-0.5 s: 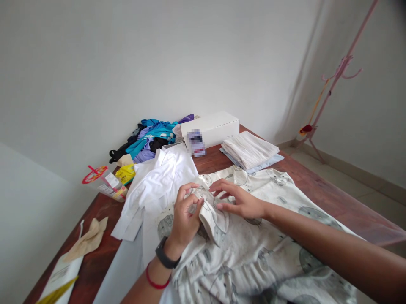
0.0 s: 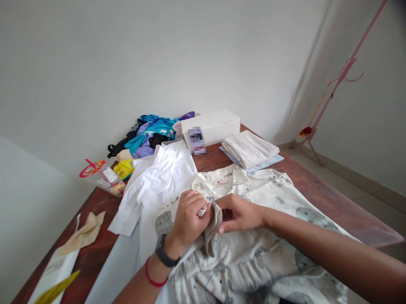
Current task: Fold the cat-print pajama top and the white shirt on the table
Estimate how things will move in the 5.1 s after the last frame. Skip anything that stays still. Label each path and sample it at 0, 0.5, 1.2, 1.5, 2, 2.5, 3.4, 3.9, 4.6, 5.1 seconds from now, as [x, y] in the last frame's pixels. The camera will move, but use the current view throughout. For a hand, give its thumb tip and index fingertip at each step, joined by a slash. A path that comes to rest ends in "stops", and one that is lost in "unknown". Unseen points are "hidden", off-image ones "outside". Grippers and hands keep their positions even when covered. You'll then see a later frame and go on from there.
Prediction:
cream cat-print pajama top: [244, 245] [245, 244] [237, 245] [238, 247] [245, 254] [241, 247] [239, 249] [243, 256] [247, 268] [237, 263]
left hand: [209, 203]/[203, 216] [220, 210]/[209, 215] [210, 204]/[201, 185] [204, 204]/[200, 185] [191, 207]/[190, 197] [188, 209]/[187, 193] [190, 219]/[184, 187] [214, 262]/[210, 227] [229, 268]/[226, 226] [258, 203]/[234, 180]
right hand: [218, 234]/[221, 225] [218, 230]/[226, 221] [218, 191]/[217, 196] [239, 160]/[232, 162] [288, 171]/[284, 173] [281, 193]/[283, 192] [286, 195]/[289, 191] [290, 197]/[293, 192] [292, 218]/[288, 213] [266, 236]/[259, 227]

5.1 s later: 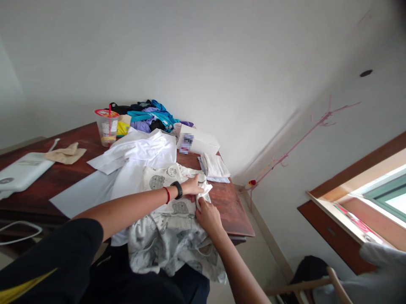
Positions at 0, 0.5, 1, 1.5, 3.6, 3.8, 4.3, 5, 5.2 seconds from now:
cream cat-print pajama top: [174, 221] [172, 221] [174, 219] [173, 222] [184, 210] [196, 200] [178, 197] [179, 195] [183, 194]
left hand: [205, 191]/[198, 176] [206, 196]/[205, 188] [204, 182]/[203, 179] [202, 177]/[196, 172] [187, 157]/[187, 151] [182, 145]/[182, 140] [156, 154]/[153, 143] [161, 180]/[168, 169] [141, 210]/[165, 196]
right hand: [200, 211]/[198, 206] [199, 212]/[198, 208] [214, 239]/[212, 237] [181, 248]/[181, 243] [224, 243]/[221, 240] [236, 204]/[235, 204] [219, 190]/[219, 184] [231, 215]/[232, 207] [230, 229]/[230, 221]

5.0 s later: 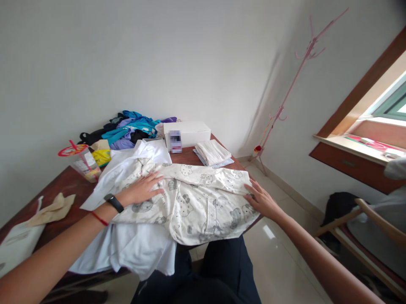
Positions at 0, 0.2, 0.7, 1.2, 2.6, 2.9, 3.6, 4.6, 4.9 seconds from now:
cream cat-print pajama top: [187, 198] [189, 198] [187, 198] [189, 194] [190, 197] [195, 184] stops
left hand: [162, 192]/[165, 177] [152, 233]/[170, 208] [161, 220]/[174, 210] [169, 200]/[165, 207] [114, 193]/[118, 189] unknown
right hand: [246, 195]/[244, 185] [250, 210]/[247, 201] [206, 238]/[202, 227] [194, 223]/[189, 205] [296, 213]/[288, 216] [269, 177]/[267, 177] [250, 177]/[252, 183] [244, 182]/[248, 184] [249, 177]/[249, 175]

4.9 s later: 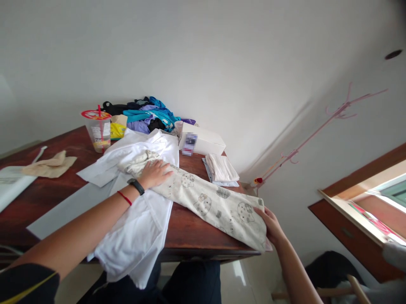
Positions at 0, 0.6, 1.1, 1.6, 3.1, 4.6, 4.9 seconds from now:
cream cat-print pajama top: [195, 197] hidden hidden [232, 219] [213, 210] stops
left hand: [173, 173]/[171, 166] [163, 167]/[162, 159] [162, 164]/[163, 159] [170, 165]/[171, 166] [178, 181]/[180, 181] stops

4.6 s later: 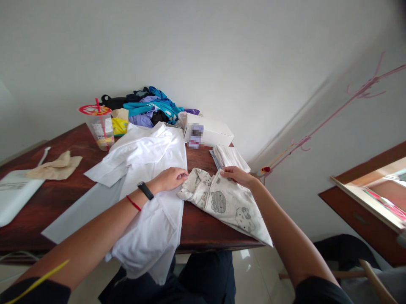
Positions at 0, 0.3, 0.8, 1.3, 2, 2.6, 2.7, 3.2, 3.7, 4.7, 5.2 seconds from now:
cream cat-print pajama top: [225, 204] [225, 205] [225, 204] [225, 205] [224, 204] [223, 204] [224, 202] [216, 202] [217, 199] [220, 198] [225, 198]
left hand: [188, 178]/[188, 178] [188, 178]/[188, 178] [187, 178]/[188, 178] [188, 178]/[188, 179] [187, 178]/[188, 178] [194, 194]/[198, 177] [192, 194]/[199, 179] [193, 183]/[196, 181] [200, 196]/[203, 178] [200, 185]/[202, 186] [199, 180]/[199, 181]
right hand: [221, 175]/[223, 178] [213, 177]/[219, 180] [213, 182]/[212, 179] [214, 178]/[212, 177] [214, 182]/[216, 180] [217, 171]/[217, 175] [218, 168]/[218, 173] [197, 173]/[202, 174] [200, 164]/[201, 167] [197, 165]/[201, 169] [234, 184]/[235, 186]

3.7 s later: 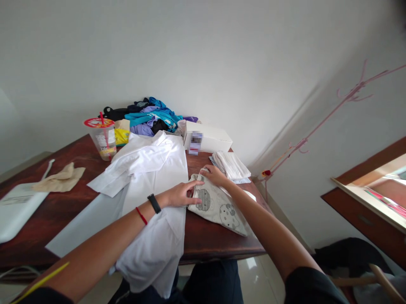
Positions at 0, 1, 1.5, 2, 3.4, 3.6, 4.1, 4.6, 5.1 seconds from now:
left hand: [202, 202]/[204, 184] [202, 191]/[204, 193] [200, 186]/[201, 187] [198, 193]/[197, 185] [196, 189]/[195, 187] [195, 189]/[194, 187] [197, 189]/[196, 187] [197, 189]/[195, 187] [196, 185]/[193, 186]
right hand: [201, 171]/[202, 173] [198, 172]/[202, 175] [235, 189]/[236, 191] [235, 190]/[238, 194] [235, 209]/[233, 198] [227, 203]/[226, 189] [227, 204]/[227, 190] [226, 203]/[226, 189] [228, 197]/[227, 188]

